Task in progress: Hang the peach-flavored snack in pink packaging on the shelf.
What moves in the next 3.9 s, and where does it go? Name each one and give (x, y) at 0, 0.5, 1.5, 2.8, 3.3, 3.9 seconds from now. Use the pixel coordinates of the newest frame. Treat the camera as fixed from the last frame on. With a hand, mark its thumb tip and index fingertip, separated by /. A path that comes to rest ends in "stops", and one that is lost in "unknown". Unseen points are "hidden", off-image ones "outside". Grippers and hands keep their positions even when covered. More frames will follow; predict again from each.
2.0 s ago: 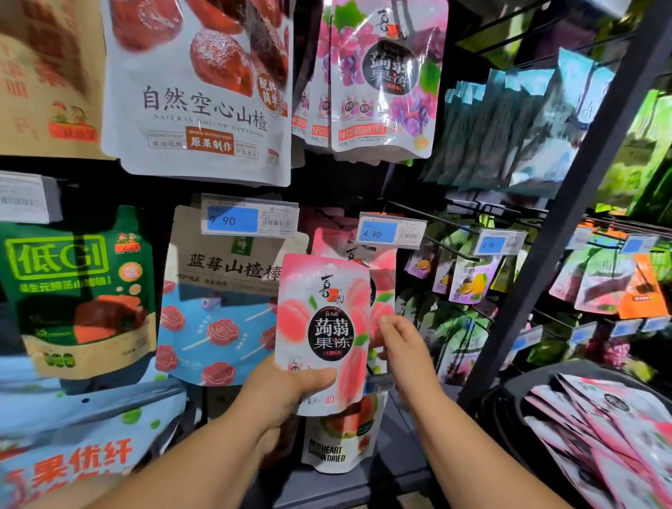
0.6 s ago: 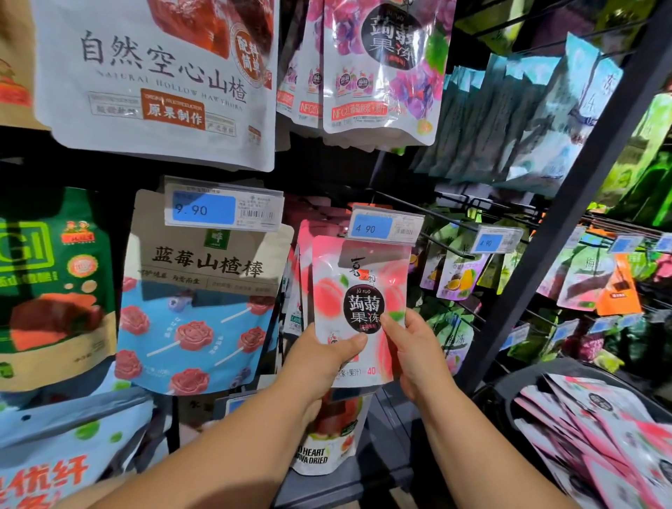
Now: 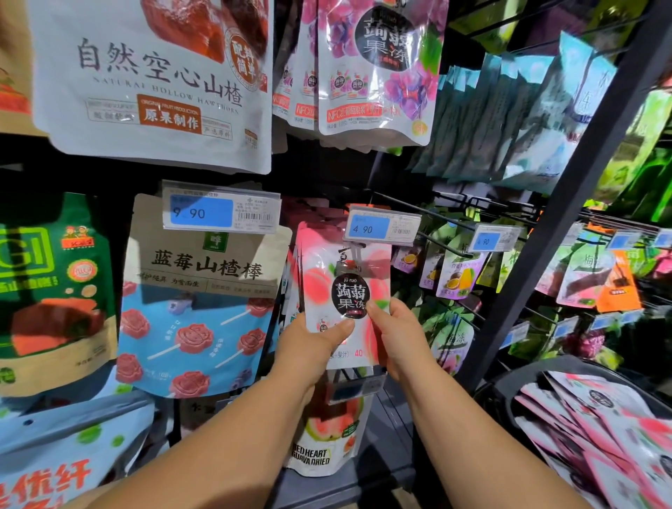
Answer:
pink peach jelly pouch: hidden hidden outside outside outside (610, 426)
left hand: (359, 318)/(341, 312) (333, 320)/(314, 311) (551, 468)/(555, 441) (545, 466)/(554, 454) (552, 474)/(556, 455) (598, 502)/(571, 451)
right hand: (362, 300)/(357, 303) (360, 300)/(356, 311) (631, 466)/(631, 450) outside outside outside

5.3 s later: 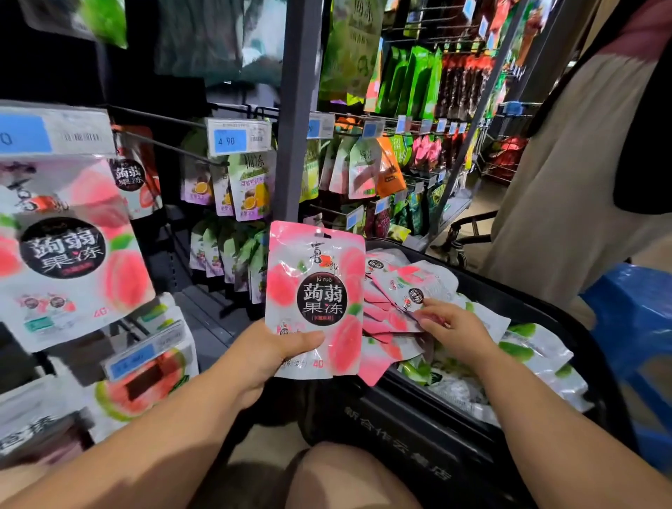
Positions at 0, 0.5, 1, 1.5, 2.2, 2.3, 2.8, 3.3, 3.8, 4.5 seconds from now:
pink peach jelly pouch: (315, 300) (313, 300) (289, 283) (288, 284) (221, 241) (196, 239) outside outside outside outside
pink peach jelly pouch: (412, 296) (434, 285) (415, 249) (383, 267) (329, 228) (298, 232) (159, 282) (86, 267) (68, 260) (65, 247)
left hand: (329, 350)/(324, 319) (322, 339)/(322, 316) (303, 322)/(302, 302) (301, 324)/(299, 302) (233, 286)/(229, 276) (208, 290)/(203, 279) (32, 374)/outside outside outside outside
right hand: (418, 323)/(413, 315) (458, 269)/(454, 276) (468, 206)/(465, 218) (386, 259)/(408, 241) (325, 278)/(333, 256) (297, 289)/(305, 257) (191, 301)/(188, 286) (128, 280)/(127, 270) (104, 269)/(112, 260) (74, 257)/(100, 261)

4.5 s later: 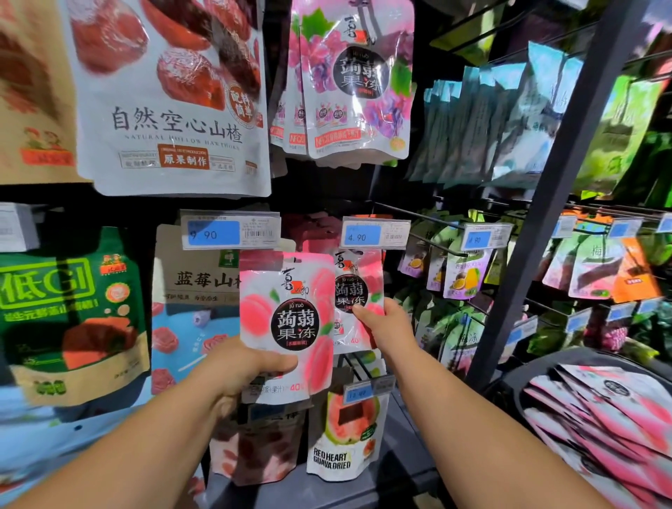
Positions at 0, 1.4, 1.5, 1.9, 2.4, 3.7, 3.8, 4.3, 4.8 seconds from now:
pink peach jelly pouch: (288, 327) (362, 315) (359, 313) (349, 307) stops
pink peach jelly pouch: (352, 298) (304, 293) (304, 293) (304, 293) hidden hidden hidden hidden hidden
pink peach jelly pouch: (616, 391) (616, 391) (616, 391) (616, 391) (616, 391) (617, 390) (618, 389) (650, 369) (655, 392)
left hand: (300, 369)/(292, 350) (371, 345)/(371, 334) (368, 343)/(368, 331) (358, 329)/(331, 318) (339, 328)/(304, 296) (557, 443)/(561, 421) (556, 442)/(560, 420) (556, 445)/(559, 424) (558, 451)/(562, 427)
right hand: (352, 305)/(361, 311) (389, 316)/(388, 314) (386, 313)/(385, 311) (370, 304)/(370, 316) (391, 328)/(389, 337) (619, 411)/(619, 401) (632, 406)/(623, 407) outside outside

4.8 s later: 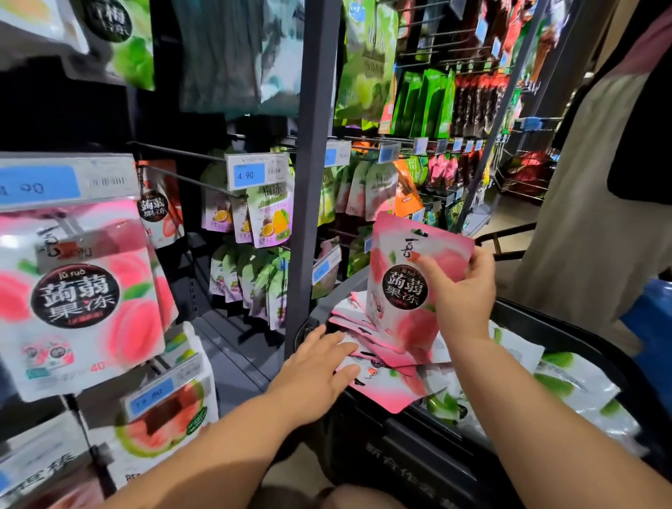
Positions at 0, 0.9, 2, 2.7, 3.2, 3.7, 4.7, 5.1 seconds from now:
pink peach jelly pouch: (414, 285) (344, 300) (308, 309) (301, 295) (303, 298) (264, 256) outside outside
pink peach jelly pouch: hidden hidden (405, 309) (419, 278) (397, 292) (380, 258) (148, 298) (119, 297)
left hand: (355, 364)/(358, 339) (356, 345)/(352, 319) (331, 340)/(322, 327) (318, 331)/(310, 315) (322, 335)/(311, 317) (284, 295)/(271, 280) outside outside
right hand: (420, 256)/(449, 251) (356, 283)/(362, 278) (394, 326)/(395, 313) (473, 239)/(462, 253) (381, 304)/(399, 285) (373, 302)/(391, 287) (177, 333)/(175, 311) (139, 327)/(146, 307)

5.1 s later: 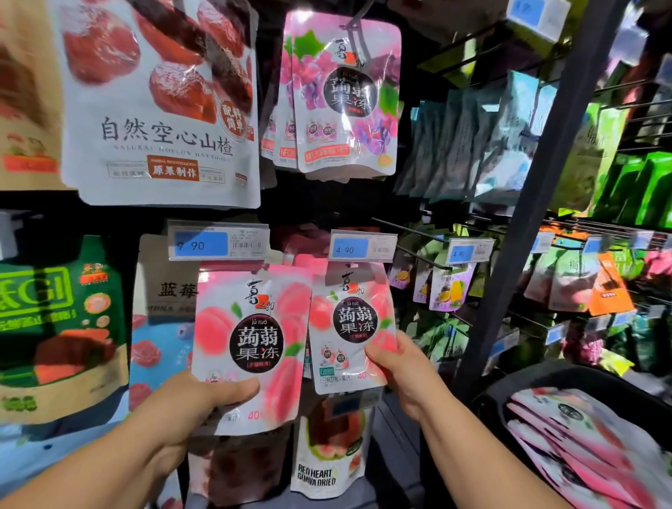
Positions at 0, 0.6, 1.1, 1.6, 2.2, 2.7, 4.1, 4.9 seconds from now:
pink peach jelly pouch: (251, 349) (272, 348) (307, 347) (346, 340) (340, 324) stops
pink peach jelly pouch: (353, 325) (343, 319) (363, 315) (363, 315) hidden hidden hidden hidden
pink peach jelly pouch: (572, 416) (572, 416) (572, 416) (572, 416) (572, 416) (572, 416) (573, 413) (605, 394)
left hand: (266, 391)/(255, 387) (279, 385)/(275, 374) (319, 385)/(308, 373) (346, 366)/(345, 357) (343, 344)/(332, 333) (330, 342)/(298, 322) (539, 468)/(541, 436) (535, 459)/(530, 424)
right hand: (362, 352)/(363, 338) (338, 335)/(347, 321) (361, 340)/(373, 337) (352, 361)/(358, 339) (351, 342)/(357, 329) (351, 348)/(359, 343) (597, 442)/(584, 429) outside/(663, 400)

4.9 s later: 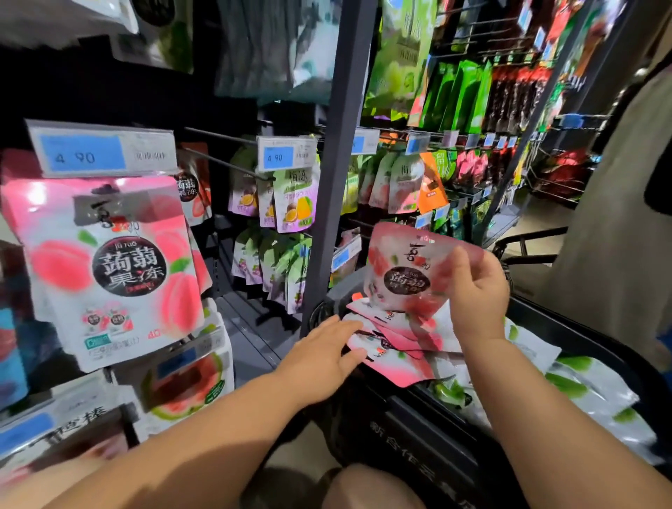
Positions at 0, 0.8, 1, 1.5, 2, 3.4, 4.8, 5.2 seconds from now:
pink peach jelly pouch: (415, 275) (338, 258) (309, 267) (289, 273) (304, 270) (308, 244) outside outside
pink peach jelly pouch: hidden hidden hidden (400, 305) (401, 305) (394, 267) (140, 274) (134, 269)
left hand: (364, 347)/(363, 318) (332, 295)/(334, 288) (314, 301)/(314, 286) (300, 301)/(296, 288) (307, 300)/(309, 283) (308, 275)/(305, 270) outside outside
right hand: (459, 245)/(452, 270) (396, 192)/(374, 198) (413, 231)/(405, 240) (395, 346)/(393, 321) (402, 331)/(397, 325) (393, 311)/(397, 283) (160, 300)/(159, 273) (147, 289)/(150, 273)

